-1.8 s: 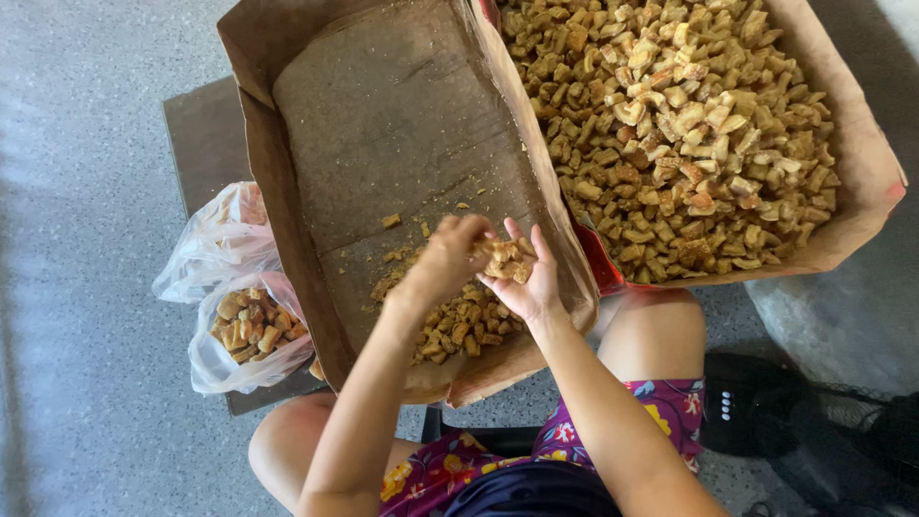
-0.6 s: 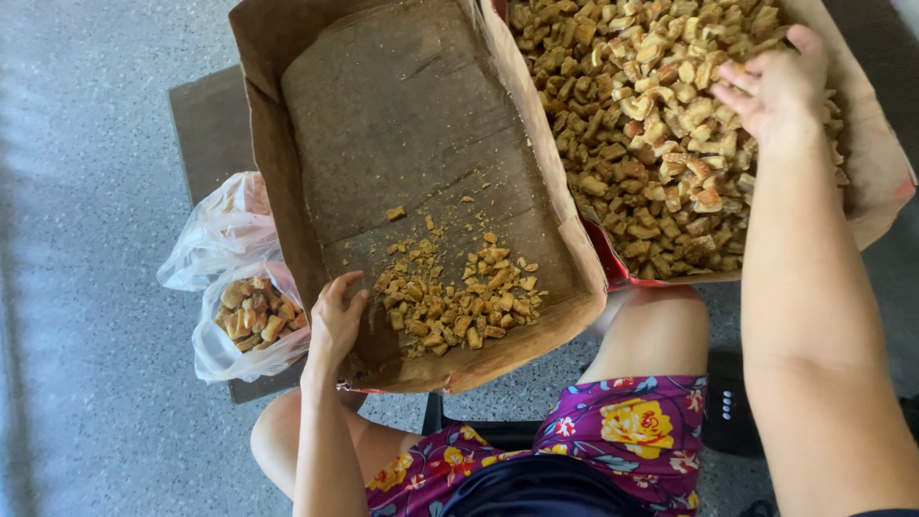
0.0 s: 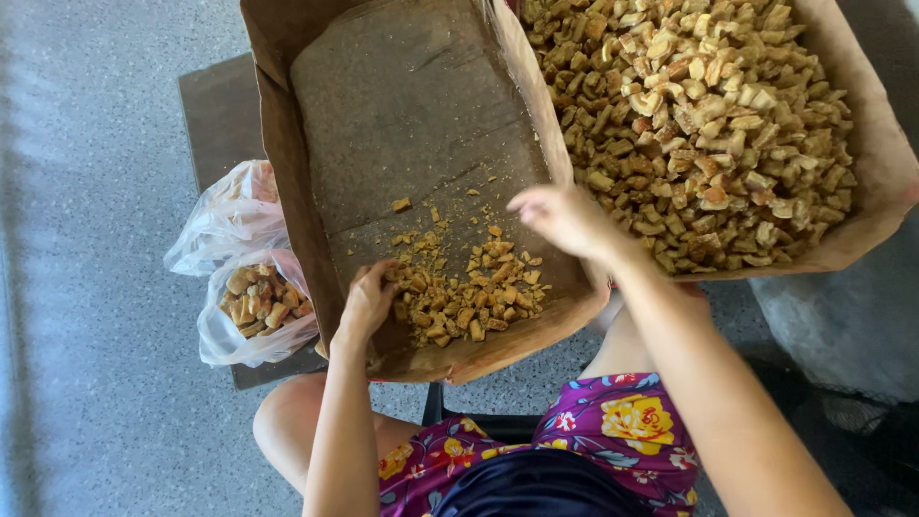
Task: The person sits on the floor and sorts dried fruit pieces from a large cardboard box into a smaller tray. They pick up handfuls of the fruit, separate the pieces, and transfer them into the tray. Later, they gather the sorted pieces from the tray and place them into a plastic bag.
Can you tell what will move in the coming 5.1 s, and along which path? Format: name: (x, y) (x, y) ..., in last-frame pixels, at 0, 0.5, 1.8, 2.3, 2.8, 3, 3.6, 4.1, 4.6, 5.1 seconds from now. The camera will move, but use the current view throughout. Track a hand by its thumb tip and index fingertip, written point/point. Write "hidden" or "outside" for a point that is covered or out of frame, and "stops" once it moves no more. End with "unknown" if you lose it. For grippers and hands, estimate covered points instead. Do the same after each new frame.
handful of dried fruit pieces: hidden hidden (559, 244) (554, 242) (551, 244) (552, 243) (542, 251) (540, 246) (527, 248) (538, 248)
left hand: (394, 286)/(393, 262) (400, 292)/(400, 267) (500, 254)/(507, 239) (458, 231)/(466, 225) (472, 261)/(477, 255) (475, 260)/(476, 245) (402, 206)/(405, 194) (416, 282)/(427, 269) (456, 247)/(451, 242) (413, 277)/(407, 260)
right hand: (533, 220)/(521, 212) (506, 244)/(501, 234) (566, 210)/(556, 214) (572, 210)/(556, 207) (568, 212)/(554, 209) (568, 209)/(553, 207) (547, 222)/(538, 224) (547, 215)/(538, 217) (543, 216)/(520, 217) (546, 217)/(534, 219)

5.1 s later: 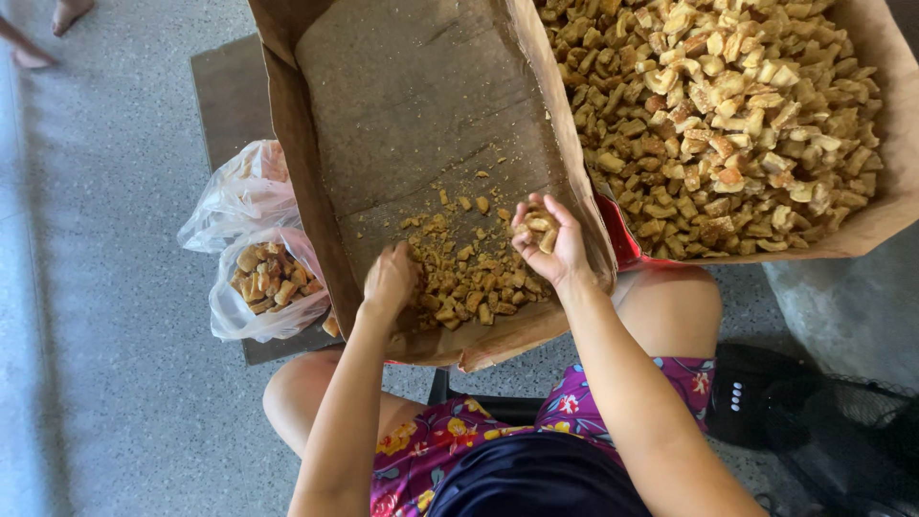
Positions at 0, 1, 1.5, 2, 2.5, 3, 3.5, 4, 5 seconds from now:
handful of dried fruit pieces: (538, 230) (502, 201) (528, 227) (522, 243) (567, 210) hidden hidden hidden hidden
handful of dried fruit pieces: hidden hidden hidden hidden hidden hidden hidden (508, 254) (558, 230)
left hand: (412, 260)/(406, 244) (427, 296)/(433, 271) (428, 277)/(429, 251) (506, 261)/(521, 213) (453, 292)/(454, 270) (496, 287)/(502, 262) (489, 300)/(483, 267) (515, 250)/(511, 240) (492, 294)/(487, 272)
right hand: (547, 197)/(535, 200) (473, 197)/(476, 198) (550, 197)/(531, 192) (542, 209)/(515, 212) (592, 176)/(575, 179) (876, 68)/(859, 72) (526, 276)/(514, 265) (523, 224)/(511, 232) (584, 204)/(561, 201)

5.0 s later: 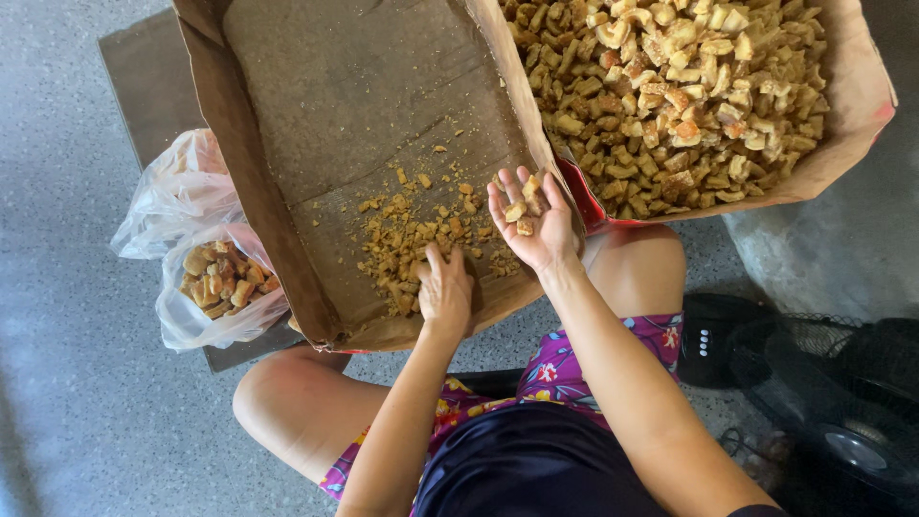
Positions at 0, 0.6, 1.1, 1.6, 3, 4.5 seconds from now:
handful of dried fruit pieces: (524, 204) (511, 210) (567, 165) hidden hidden hidden
left hand: (463, 276)/(455, 254) (454, 228)/(452, 196) (411, 240)/(410, 216) (451, 255)/(461, 242) (434, 252)/(438, 237) (423, 240)/(433, 220)
right hand: (549, 175)/(525, 173) (543, 173)/(506, 174) (585, 131)/(570, 150) (688, 20)/(689, 22) (463, 221)/(458, 208) (483, 184)/(463, 194)

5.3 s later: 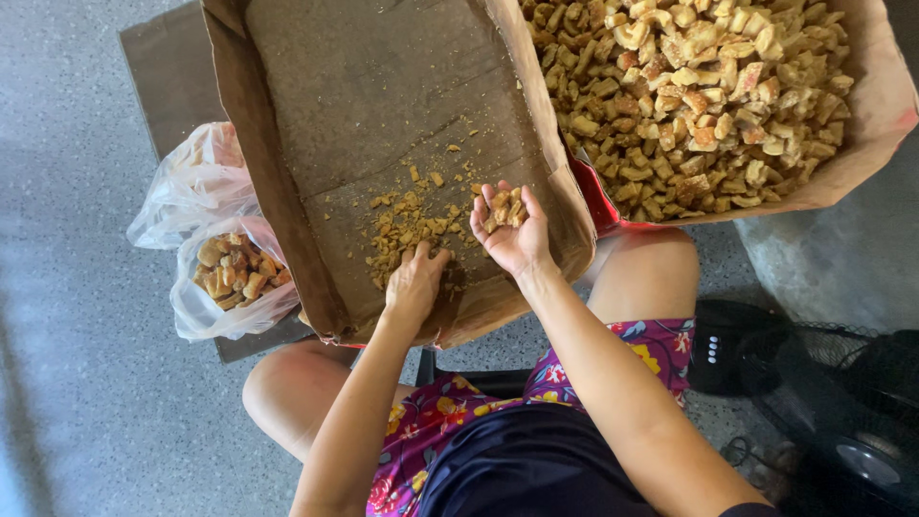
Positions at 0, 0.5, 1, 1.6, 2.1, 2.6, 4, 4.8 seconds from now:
handful of dried fruit pieces: (504, 210) (488, 216) (656, 112) hidden hidden hidden hidden hidden
handful of dried fruit pieces: hidden hidden hidden hidden (452, 218) (480, 220) hidden hidden
left hand: (432, 280)/(444, 258) (447, 217)/(457, 189) (392, 288)/(377, 266) (407, 274)/(400, 259) (388, 249)/(382, 238) (397, 248)/(386, 246) (408, 238)/(408, 227) (378, 273)/(343, 243)
right hand: (524, 188)/(504, 187) (513, 186)/(487, 187) (667, 69)/(666, 80) (475, 182)/(473, 175) (440, 229)/(440, 220) (486, 188)/(470, 193) (749, 34)/(781, 16) (500, 237)/(507, 192)

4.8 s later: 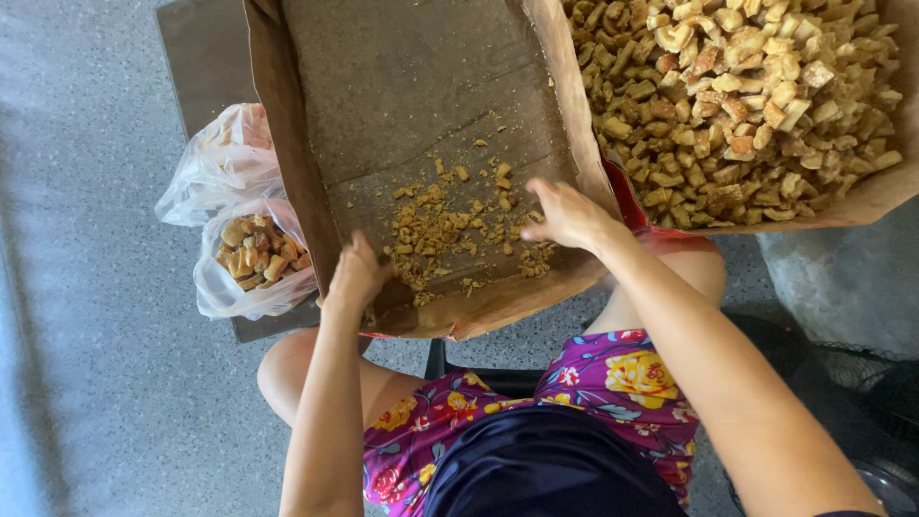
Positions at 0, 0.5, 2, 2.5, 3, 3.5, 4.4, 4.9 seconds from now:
left hand: (395, 266)/(362, 235) (416, 259)/(397, 257) (415, 217)/(420, 203) (445, 190)/(445, 173) (412, 224)/(406, 217) (370, 189)/(349, 173) (368, 186)/(354, 170) (374, 184)/(358, 168)
right hand: (521, 236)/(530, 189) (516, 232)/(528, 224) (515, 184)/(509, 174) (498, 147)/(494, 164) (767, 21)/outside (519, 118)/(520, 102) (502, 100)/(516, 75) (512, 111)/(529, 81)

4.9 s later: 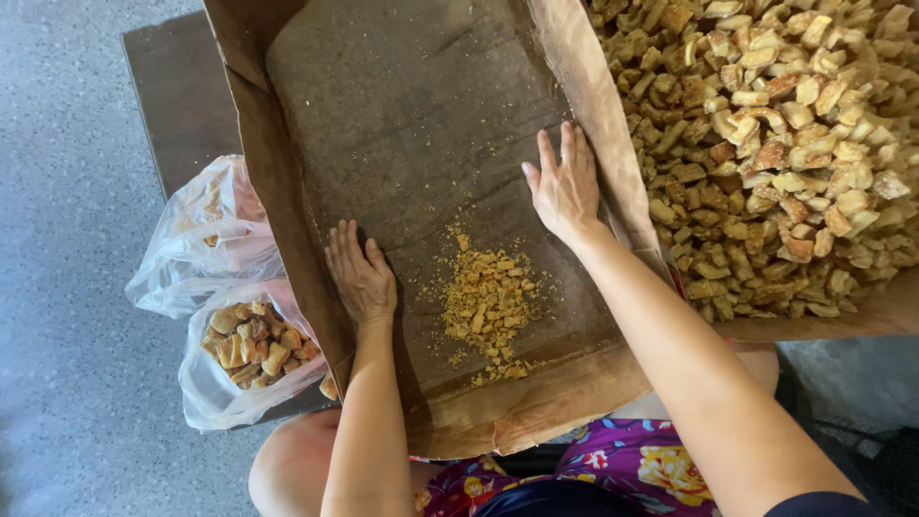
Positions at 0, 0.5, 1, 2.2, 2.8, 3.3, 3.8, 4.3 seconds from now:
translucent plastic bag of fruit crumbs: (205, 236) (205, 236) (205, 236) (205, 236) (205, 236) (205, 236) (159, 190) hidden
pile of dried fruit crumbs: (487, 300) (487, 300) (476, 324) (473, 297) (473, 294) (481, 318) stops
left hand: (369, 240)/(350, 221) (368, 241)/(351, 223) (369, 241)/(352, 222) (465, 369)/(452, 368) (461, 338)/(453, 335) (239, 250)/(176, 221) (100, 197)/(100, 177) unknown
right hand: (526, 161)/(545, 127) (505, 196)/(499, 190) (466, 298)/(448, 279) (537, 353)/(544, 355) (513, 333)/(512, 319) (563, 268)/(568, 245) (558, 273)/(554, 243) (419, 152)/(435, 44)

